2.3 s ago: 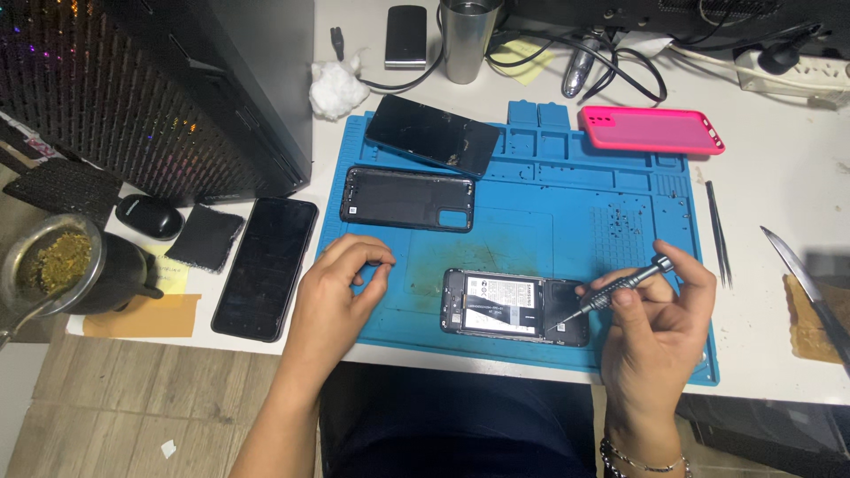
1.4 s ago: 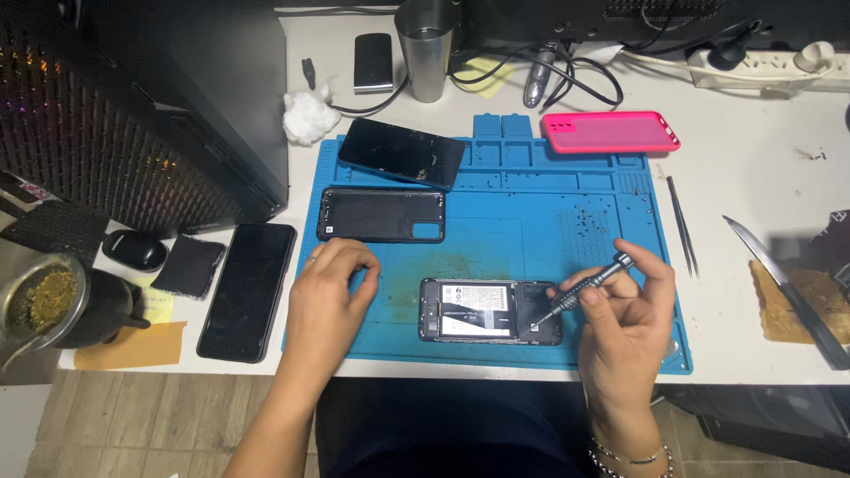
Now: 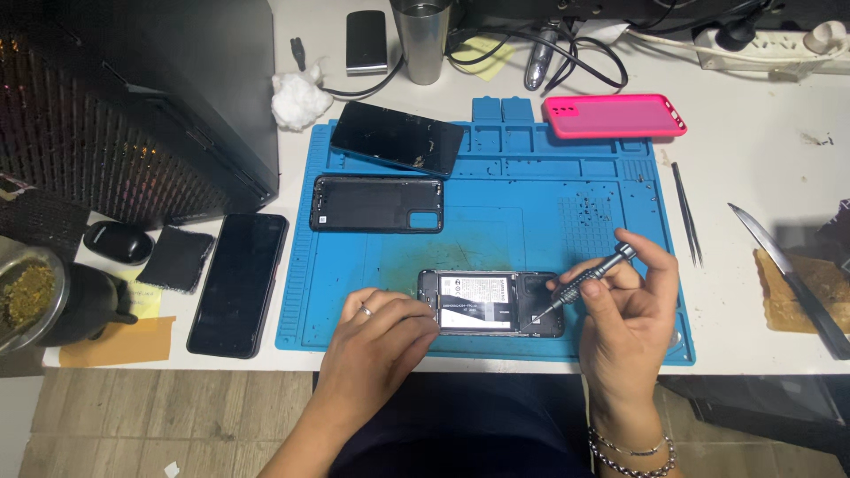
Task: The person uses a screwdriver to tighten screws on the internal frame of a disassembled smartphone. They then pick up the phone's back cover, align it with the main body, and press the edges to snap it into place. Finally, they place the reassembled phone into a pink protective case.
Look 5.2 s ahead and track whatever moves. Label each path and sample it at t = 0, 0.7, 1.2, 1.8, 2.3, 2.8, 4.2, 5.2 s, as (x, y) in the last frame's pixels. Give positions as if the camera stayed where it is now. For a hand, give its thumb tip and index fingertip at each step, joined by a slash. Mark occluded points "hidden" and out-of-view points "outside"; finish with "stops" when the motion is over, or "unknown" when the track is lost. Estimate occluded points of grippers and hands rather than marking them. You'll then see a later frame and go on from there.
silver precision screwdriver: (584, 281) (484, 302) (458, 296) (458, 296) (458, 296) (458, 299) (445, 314) (432, 323)
left hand: (438, 332)/(435, 330) (429, 335)/(430, 320) (424, 334)/(425, 319) stops
right hand: (589, 279)/(622, 236) (488, 318)/(519, 271) (457, 309)/(479, 257) (457, 307)/(482, 256) (457, 312)/(480, 262) (458, 314)/(479, 268) (448, 329)/(457, 291) (444, 335)/(441, 317)

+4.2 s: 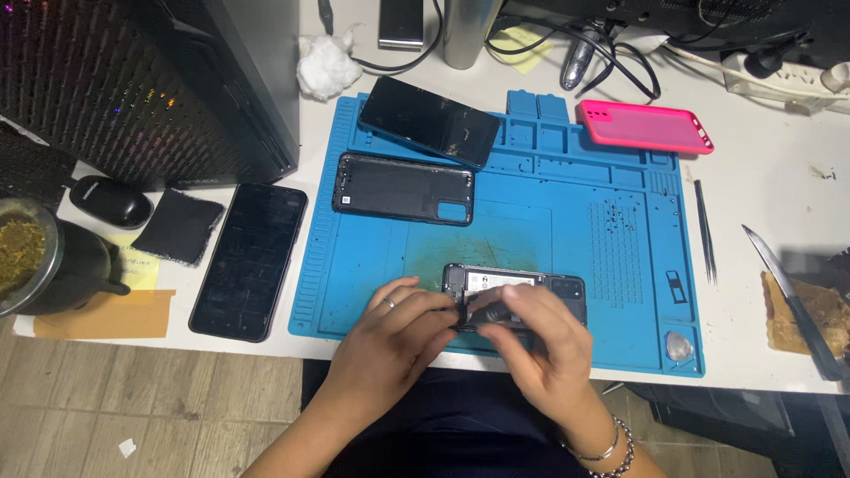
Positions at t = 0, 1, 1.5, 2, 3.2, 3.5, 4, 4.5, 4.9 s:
silver precision screwdriver: (487, 313) (483, 324) (484, 321) (489, 323) (480, 339) (486, 339) (496, 326) (495, 324) (639, 302)
right hand: (485, 328)/(507, 292) (487, 336)/(503, 320) (499, 332)/(502, 309) (478, 337)/(515, 313) (492, 347)/(492, 340) (491, 347)/(500, 334) (474, 340)/(517, 313) (491, 339)/(515, 309) (618, 306)/(689, 272)

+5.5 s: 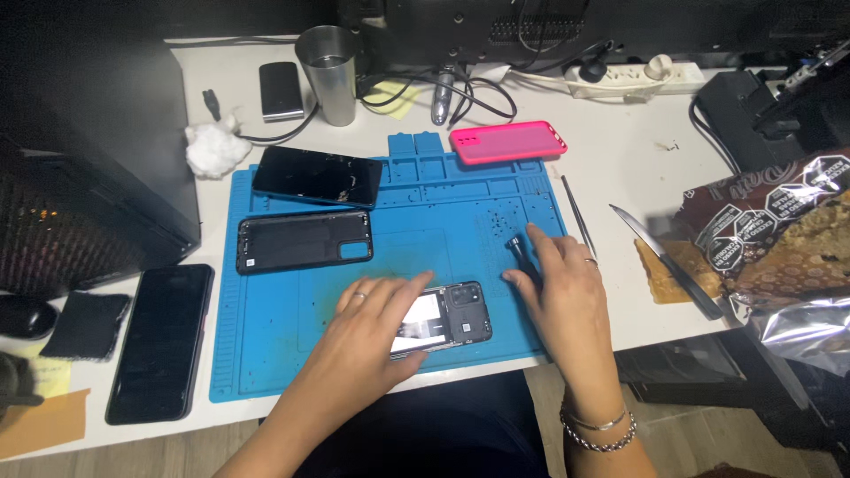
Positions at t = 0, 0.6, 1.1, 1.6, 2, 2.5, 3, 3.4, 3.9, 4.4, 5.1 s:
black smartphone body: (425, 320) (438, 276) (436, 279) (435, 320) (446, 286) (454, 281) (449, 286) (444, 320) (450, 326) (413, 328) (373, 357)
black phone back cover: (304, 242) (304, 242) (304, 242) (304, 242) (304, 242) (303, 244) (307, 253) (379, 293) (412, 316) (389, 331) (340, 354)
left hand: (424, 356)/(430, 279) (325, 316)/(293, 252) (267, 322)/(287, 281) (404, 344)/(409, 323) (334, 250)/(346, 236) (308, 264)/(303, 213) (309, 250)/(285, 233) (365, 304)/(390, 240) (395, 360)/(419, 279) (421, 377)/(384, 298) (383, 351)/(341, 311)
right hand: (507, 271)/(530, 227) (503, 268)/(496, 264) (496, 277)/(490, 276) (472, 326)/(525, 254) (464, 301)/(458, 289) (471, 295)/(472, 301) (467, 299)/(457, 281) (454, 337)/(448, 322) (446, 347)/(453, 335) (425, 364)/(413, 370) (363, 396)/(388, 359)

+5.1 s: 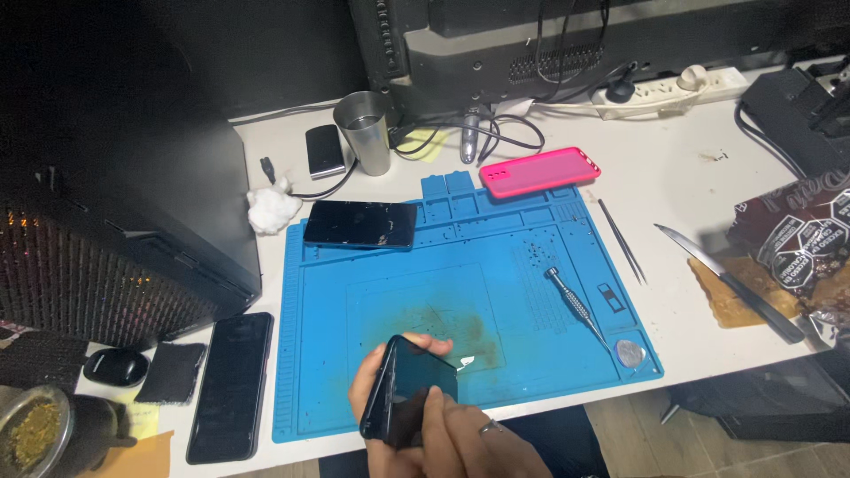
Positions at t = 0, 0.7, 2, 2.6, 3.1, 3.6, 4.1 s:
black smartphone body: (414, 393) (435, 386) (375, 366) (372, 341) (372, 365) (389, 408) (391, 420)
black phone back cover: (384, 390) (418, 391) (365, 362) (368, 334) (362, 360) (379, 406) (377, 421)
left hand: (424, 386)/(381, 350) (414, 412)/(444, 366) (412, 377)/(407, 382) (405, 364)/(393, 326) (413, 381)/(389, 350) (426, 395)/(411, 391) (431, 397)/(427, 376)
right hand: (408, 432)/(430, 394) (465, 407)/(475, 325) (426, 387)/(406, 353) (424, 384)/(413, 333) (432, 379)/(420, 350) (406, 404)/(393, 381) (391, 425)/(364, 396)

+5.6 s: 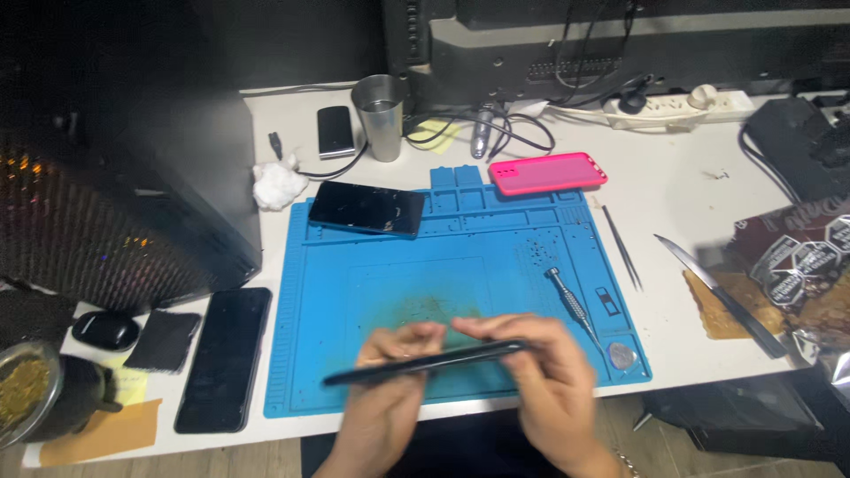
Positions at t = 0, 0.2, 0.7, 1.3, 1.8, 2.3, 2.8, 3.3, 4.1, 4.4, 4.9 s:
black smartphone body: (428, 364) (509, 369) (451, 402) (434, 378) (436, 366) (427, 366) (429, 364) (449, 363) (454, 373) stops
black phone back cover: (428, 360) (509, 365) (451, 396) (435, 371) (436, 362) (427, 362) (429, 361) (449, 359) (455, 369) stops
left hand: (422, 371)/(402, 361) (407, 388)/(393, 341) (447, 393)/(442, 386) (438, 404)/(412, 360) (424, 372)/(419, 361) (419, 379)/(424, 353) (420, 371)/(421, 355) (476, 362)/(471, 346) (477, 365)/(473, 359) stops
right hand: (512, 353)/(495, 339) (539, 384)/(540, 354) (473, 405)/(462, 372) (467, 383)/(457, 361) (455, 385)/(459, 345) (439, 371)/(441, 359) (438, 373)/(439, 356) (493, 365)/(482, 348) (506, 367)/(481, 359) (503, 369)/(482, 358) (503, 379)/(481, 352)

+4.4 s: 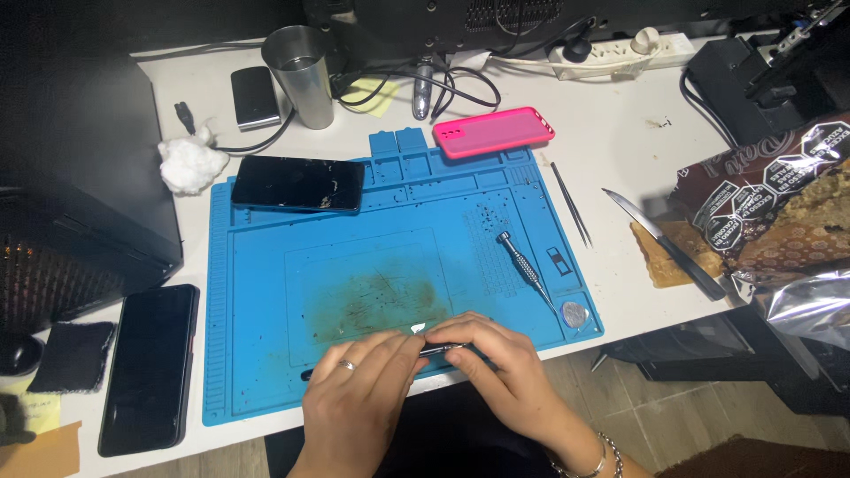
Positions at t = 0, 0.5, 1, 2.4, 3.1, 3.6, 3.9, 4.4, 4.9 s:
left hand: (426, 350)/(419, 341) (426, 352)/(421, 339) (449, 345)/(449, 338) (453, 352)/(452, 350) (447, 352)/(452, 343) (442, 363)/(456, 353) (445, 364)/(460, 354) (440, 354)/(460, 351) (440, 358)/(451, 346)
right hand: (450, 350)/(429, 340) (451, 360)/(427, 334) (468, 348)/(453, 331) (473, 353)/(462, 345) (468, 355)/(462, 338) (473, 346)/(464, 336) (471, 349)/(464, 336) (477, 358)/(468, 349) (481, 357)/(469, 349)

